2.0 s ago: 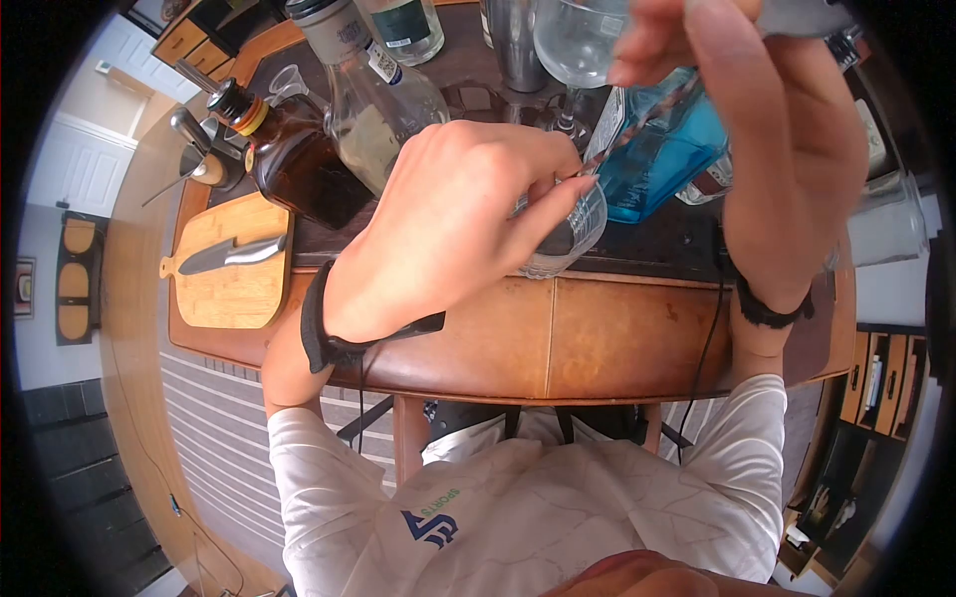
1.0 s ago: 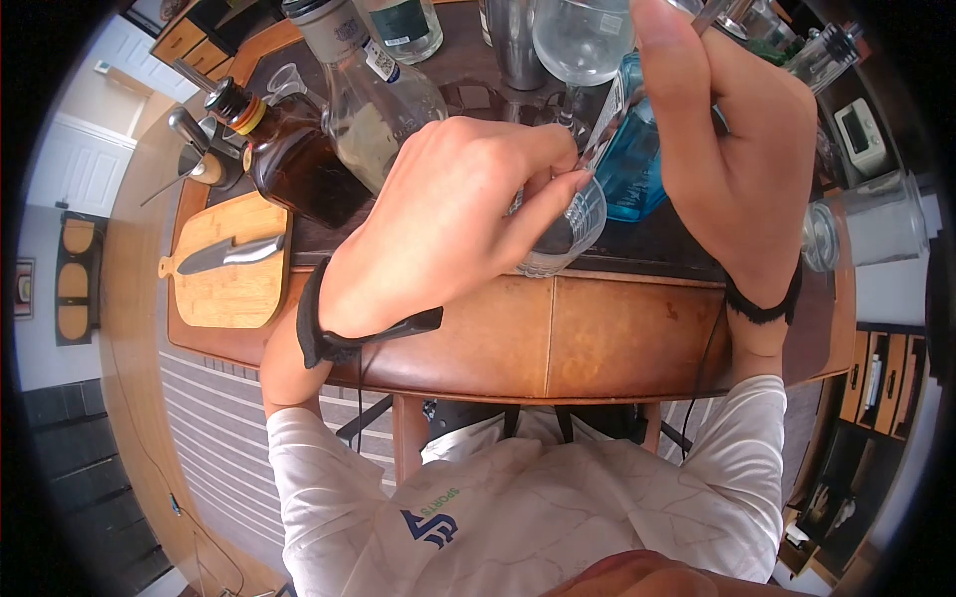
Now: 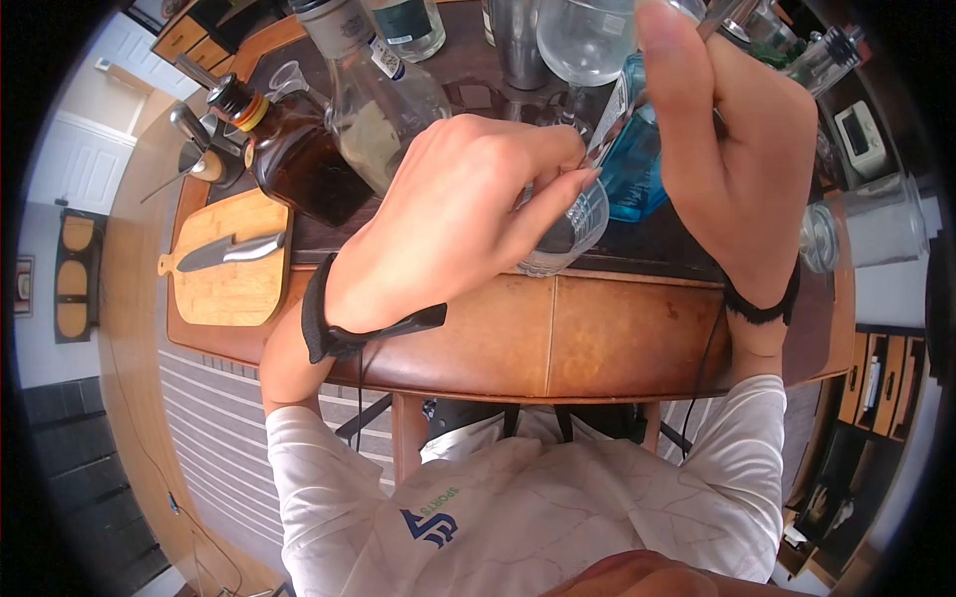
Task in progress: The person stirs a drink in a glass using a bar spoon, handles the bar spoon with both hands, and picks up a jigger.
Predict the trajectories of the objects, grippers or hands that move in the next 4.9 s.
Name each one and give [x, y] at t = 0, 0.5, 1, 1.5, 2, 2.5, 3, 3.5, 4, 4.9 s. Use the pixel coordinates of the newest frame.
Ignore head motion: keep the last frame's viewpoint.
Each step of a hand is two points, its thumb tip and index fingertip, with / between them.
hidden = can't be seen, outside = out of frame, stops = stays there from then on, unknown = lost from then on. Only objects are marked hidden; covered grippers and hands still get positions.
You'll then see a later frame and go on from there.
twisted metal bar spoon: [609, 137] [622, 135] [629, 149] [613, 141] [625, 148] [604, 127] [609, 146] [595, 117] stops
left hand: [571, 179]/[554, 173] [596, 177]/[577, 175] [604, 198]/[585, 190] [587, 186]/[557, 186] [611, 197]/[589, 195] [572, 170]/[564, 155] [582, 194]/[574, 179] [573, 165]/[548, 159] [574, 167]/[549, 153] [568, 170]/[553, 163]
right hand: [635, 16]/[678, 96] [618, 12]/[659, 91] [617, 29]/[669, 113] [637, 5]/[678, 98] outside/[689, 98] [607, 5]/[656, 88] [638, 12]/[661, 74] [603, 31]/[626, 46] [596, 42]/[657, 79] [582, 45]/[660, 87]

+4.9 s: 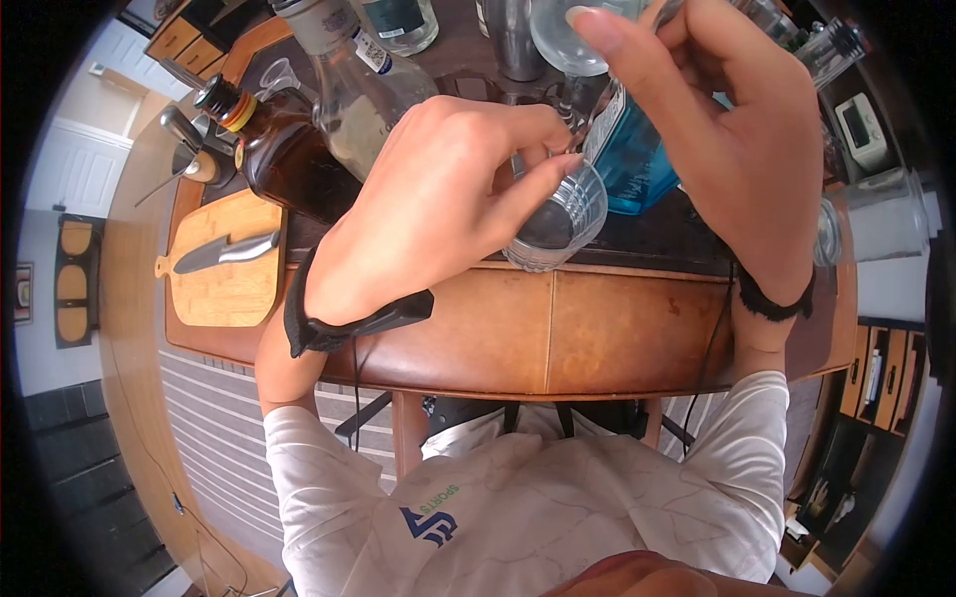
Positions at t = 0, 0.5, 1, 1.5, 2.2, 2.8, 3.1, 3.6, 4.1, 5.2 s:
twisted metal bar spoon: [599, 109] [610, 134] [622, 132] [602, 112] [635, 142] [577, 119] [588, 31] outside [623, 82] [580, 103]
left hand: [564, 163]/[549, 156] [584, 182]/[559, 181] [590, 183]/[574, 170] [579, 156]/[561, 141] [596, 187]/[587, 177] [585, 151]/[545, 154] [582, 123]/[566, 106] outside outside outside
right hand: [577, 32]/[661, 75] [627, 8]/[644, 50] [672, 11]/[663, 33] [641, 12]/[642, 39] [629, 38]/[623, 69] [574, 64]/[563, 84] [575, 40]/[568, 40] unknown

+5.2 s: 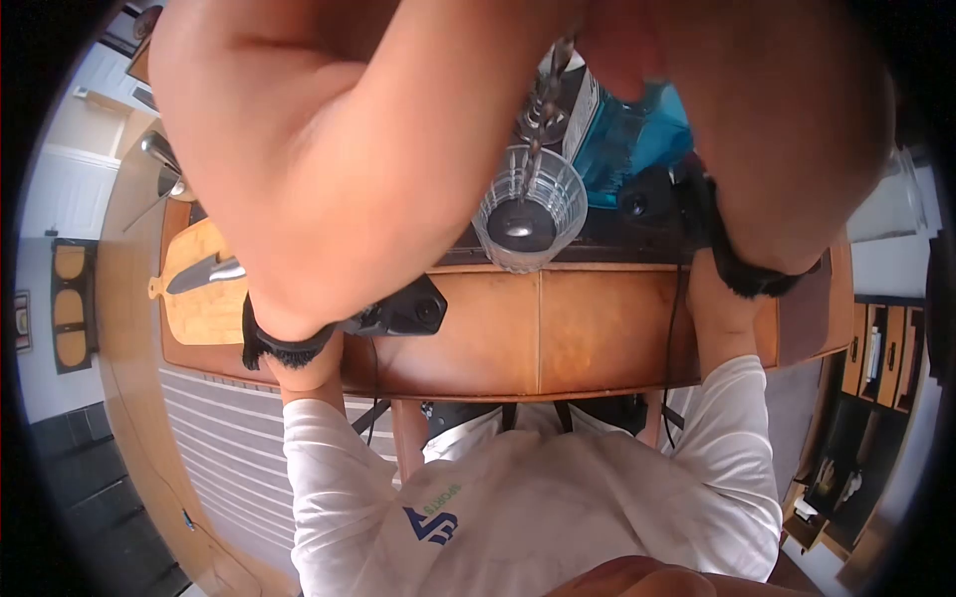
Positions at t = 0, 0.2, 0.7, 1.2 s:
twisted metal bar spoon: [544, 104] [532, 105] [511, 96] [509, 84]
left hand: [203, 18]/outside [187, 36]/outside [252, 8]/outside [327, 22]/outside

